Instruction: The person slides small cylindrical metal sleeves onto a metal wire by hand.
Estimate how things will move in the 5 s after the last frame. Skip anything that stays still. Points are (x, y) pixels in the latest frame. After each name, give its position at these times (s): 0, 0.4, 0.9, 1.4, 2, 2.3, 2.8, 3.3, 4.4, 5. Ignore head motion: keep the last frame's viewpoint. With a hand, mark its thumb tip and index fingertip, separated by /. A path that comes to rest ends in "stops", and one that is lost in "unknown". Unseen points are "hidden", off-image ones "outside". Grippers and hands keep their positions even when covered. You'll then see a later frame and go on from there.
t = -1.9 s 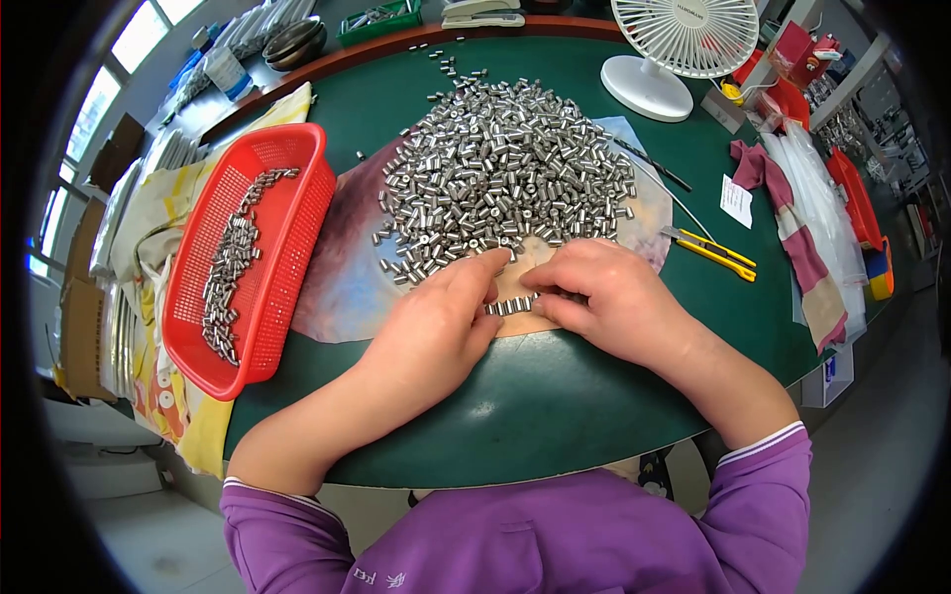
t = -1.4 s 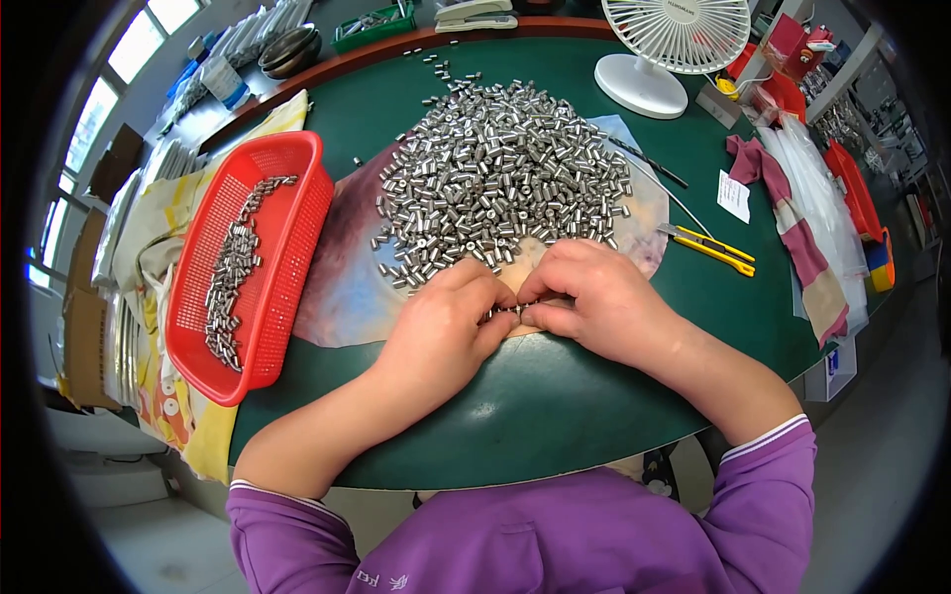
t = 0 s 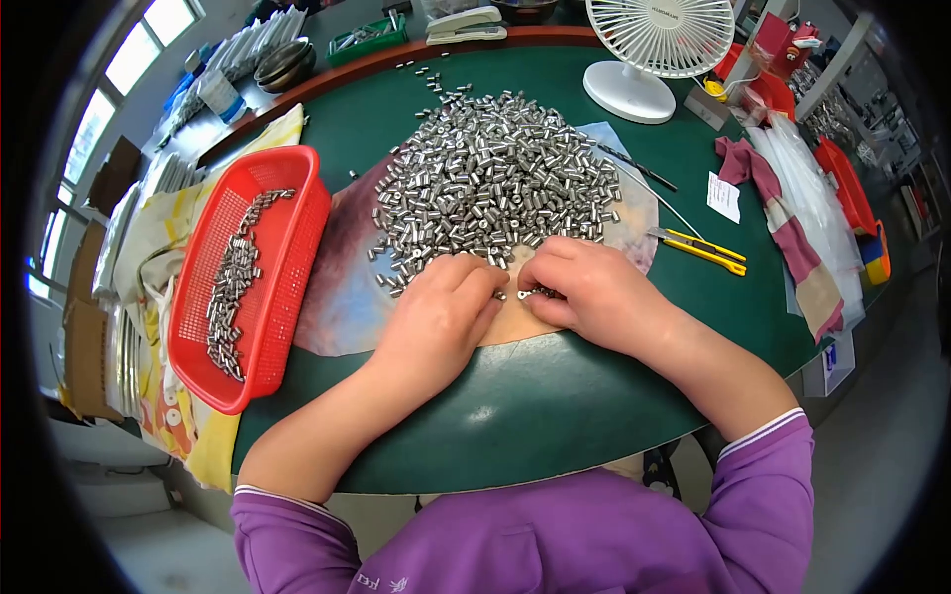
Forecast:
black twist drill bit: (637, 166) (637, 166) (637, 166) (637, 166) (637, 166) (637, 166) (646, 170) (577, 208) (525, 286) (516, 286)
bunch of small metal sleeves: (520, 294) (511, 298) (520, 295) (520, 292) (487, 282) (469, 277) (435, 267) (406, 294) (436, 317) (436, 315)
left hand: (493, 306)/(496, 284) (492, 306)/(505, 268) (488, 303)/(501, 264) (514, 310)/(517, 282) (517, 306)/(520, 290) (511, 292)/(515, 279) (431, 261)/(438, 253) (393, 283)/(407, 274) (419, 307)/(433, 292) (420, 305)/(434, 293)
right hand: (533, 297)/(534, 283) (527, 308)/(528, 293) (533, 311)/(524, 285) (539, 299)/(540, 282) (594, 195)/(600, 186) (647, 155)/(654, 153) (669, 186)/(674, 181) (642, 208)/(654, 197) (582, 305)/(594, 277) (577, 300)/(587, 275)

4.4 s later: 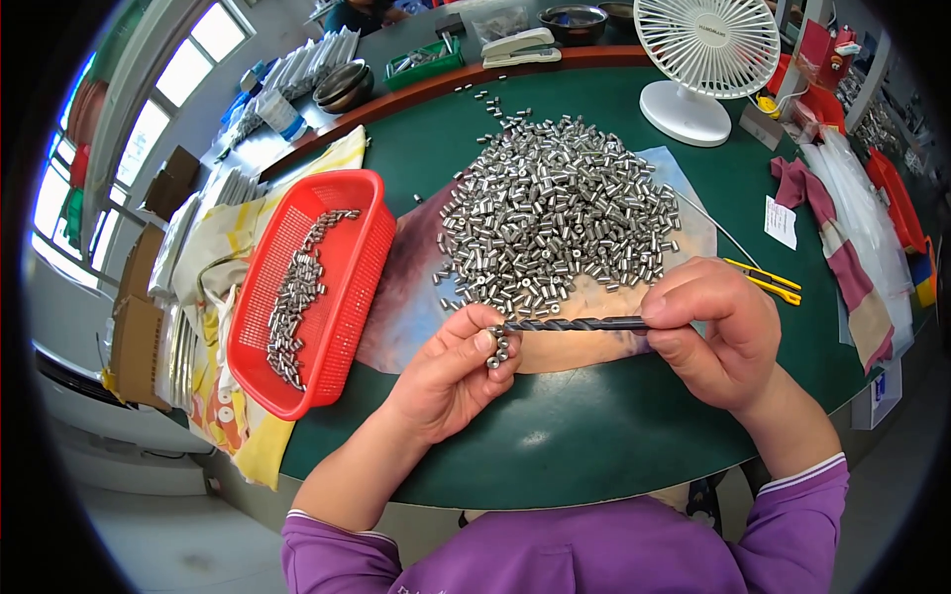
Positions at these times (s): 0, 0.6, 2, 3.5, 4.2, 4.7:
black twist drill bit: (582, 324) (574, 324) (570, 313) (564, 316) (582, 303) (568, 320)
bunch of small metal sleeves: (498, 345) (498, 342) (491, 331) (492, 328) (480, 317) (490, 323)
left hand: (482, 334)/(495, 320) (482, 332)/(496, 321) (481, 325)/(481, 310) (482, 320)/(483, 303) (469, 310)/(473, 299) (478, 316)/(481, 306)
right hand: (636, 341)/(649, 313) (633, 334)/(643, 312) (625, 319)/(632, 294) (604, 327)/(626, 310) (614, 314)/(625, 292) (606, 330)/(618, 309)

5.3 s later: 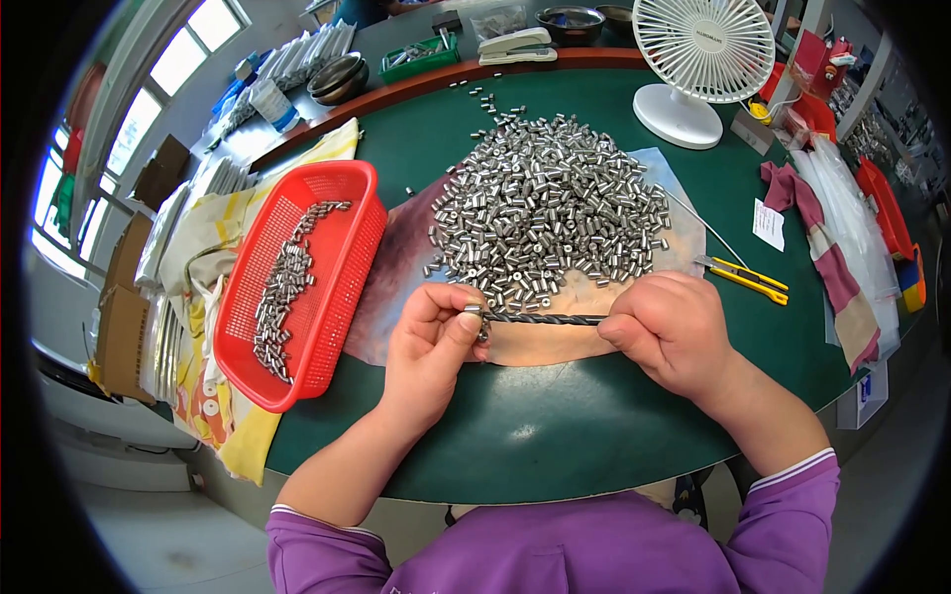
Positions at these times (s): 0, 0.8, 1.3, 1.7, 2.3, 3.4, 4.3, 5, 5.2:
black twist drill bit: (556, 319) (564, 310) (556, 322) (553, 329) (550, 334) (551, 338) (555, 343) (612, 209) (603, 221)
right hand: (594, 337)/(615, 320) (596, 329)/(617, 308) (592, 337)/(605, 315) (584, 350)/(613, 331) (584, 353)/(610, 331) (583, 355)/(601, 331) (578, 362)/(619, 351) (667, 211)/(644, 227) (655, 226)/(643, 236)

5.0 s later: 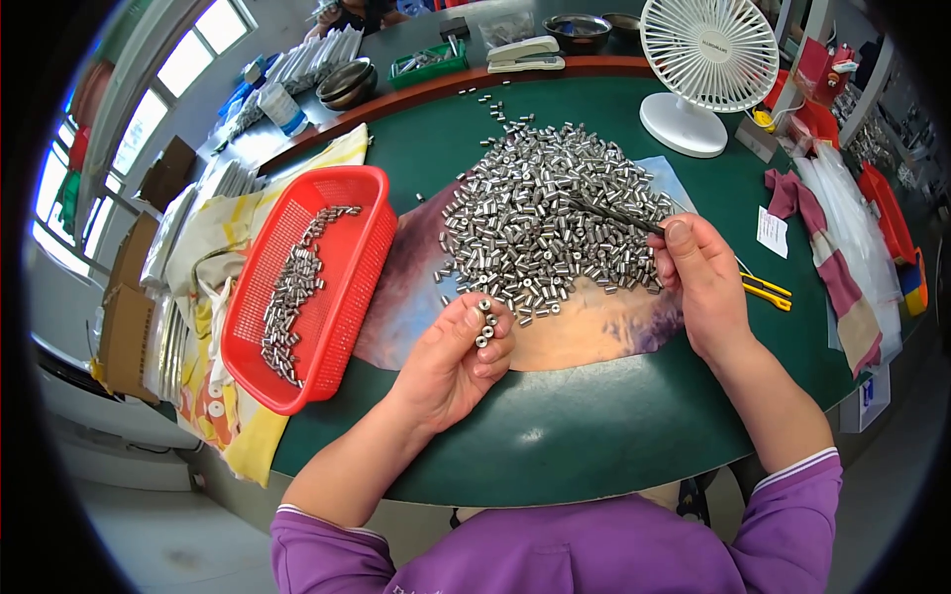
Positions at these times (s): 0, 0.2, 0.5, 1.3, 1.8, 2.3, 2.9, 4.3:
black twist drill bit: (621, 217) (613, 228) (573, 329) (603, 249) (674, 156) (695, 188) (689, 194) (694, 201)
bunch of small metal sleeves: (486, 324) (490, 335) (493, 344) (492, 334) (495, 331) (495, 324) (326, 267) hidden
left hand: (470, 307)/(491, 306) (474, 318)/(494, 317) (480, 329)/(500, 327) (477, 316)/(499, 317) (484, 316)/(497, 315) (485, 312)/(496, 308) (315, 257)/(318, 246) (546, 328)/(546, 311)
right hand: (675, 220)/(652, 235) (663, 234)/(652, 244) (631, 305)/(627, 309) (653, 254)/(643, 254) (718, 176)/(710, 178) (712, 198)/(719, 198) (685, 203)/(691, 194) (623, 308)/(611, 303)

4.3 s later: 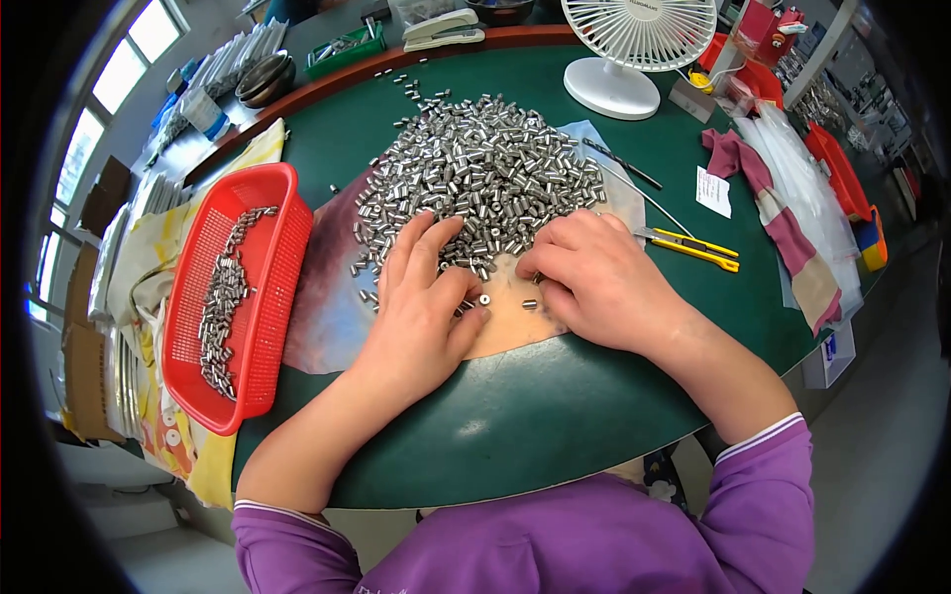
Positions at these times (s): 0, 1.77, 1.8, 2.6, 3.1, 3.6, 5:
bunch of small metal sleeves: hidden (503, 308) (504, 307) (497, 310) (500, 310) (468, 329) (504, 325)
left hand: (472, 312)/(469, 295) (459, 317)/(456, 298) (459, 317)/(456, 300) (475, 328)/(470, 309) (445, 323)/(451, 272) (432, 324)/(443, 271) (487, 339)/(487, 258)
right hand: (552, 282)/(537, 279) (534, 302)/(529, 285) (537, 294)/(532, 276) (562, 268)/(562, 256) (536, 304)/(518, 287) (529, 312)/(502, 298) (518, 334)/(521, 312)

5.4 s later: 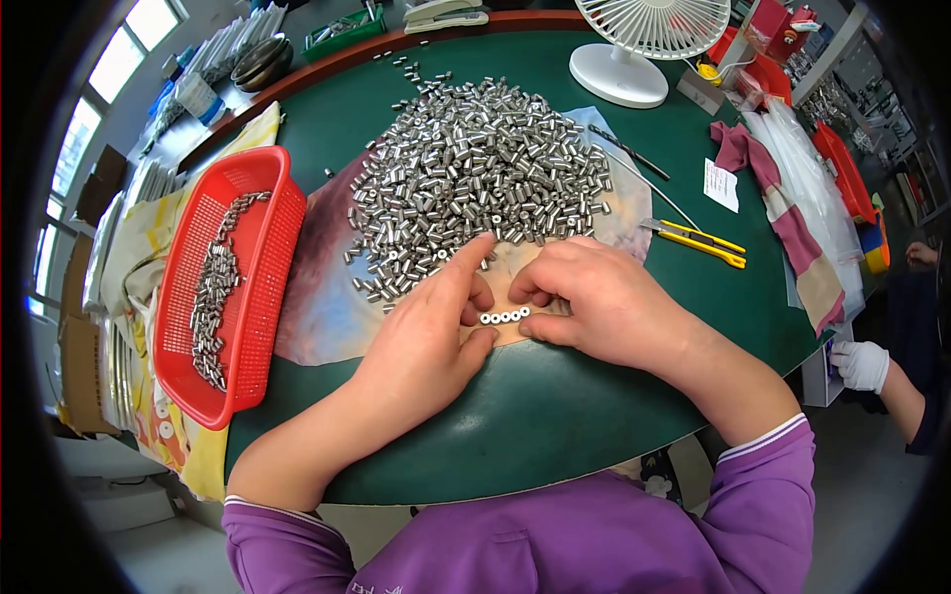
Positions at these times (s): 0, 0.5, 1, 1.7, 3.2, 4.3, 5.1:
black twist drill bit: (630, 151) (630, 151) (630, 151) (630, 151) (630, 151) (629, 151) (539, 209)
bunch of small metal sleeves: (505, 316) (505, 320) (503, 326) (505, 327) (514, 322) (436, 275) (423, 252)
left hand: (485, 336)/(488, 243) (496, 335)/(498, 249) (495, 341)/(505, 253) (486, 342)/(496, 252) (512, 344)/(517, 310) (429, 230)/(446, 263) (416, 225)/(438, 225)
right hand: (532, 326)/(532, 300) (526, 333)/(529, 308) (528, 337)/(532, 311) (529, 337)/(527, 316) (547, 276)/(538, 258) (652, 173)/(658, 164) (610, 214)/(616, 200)

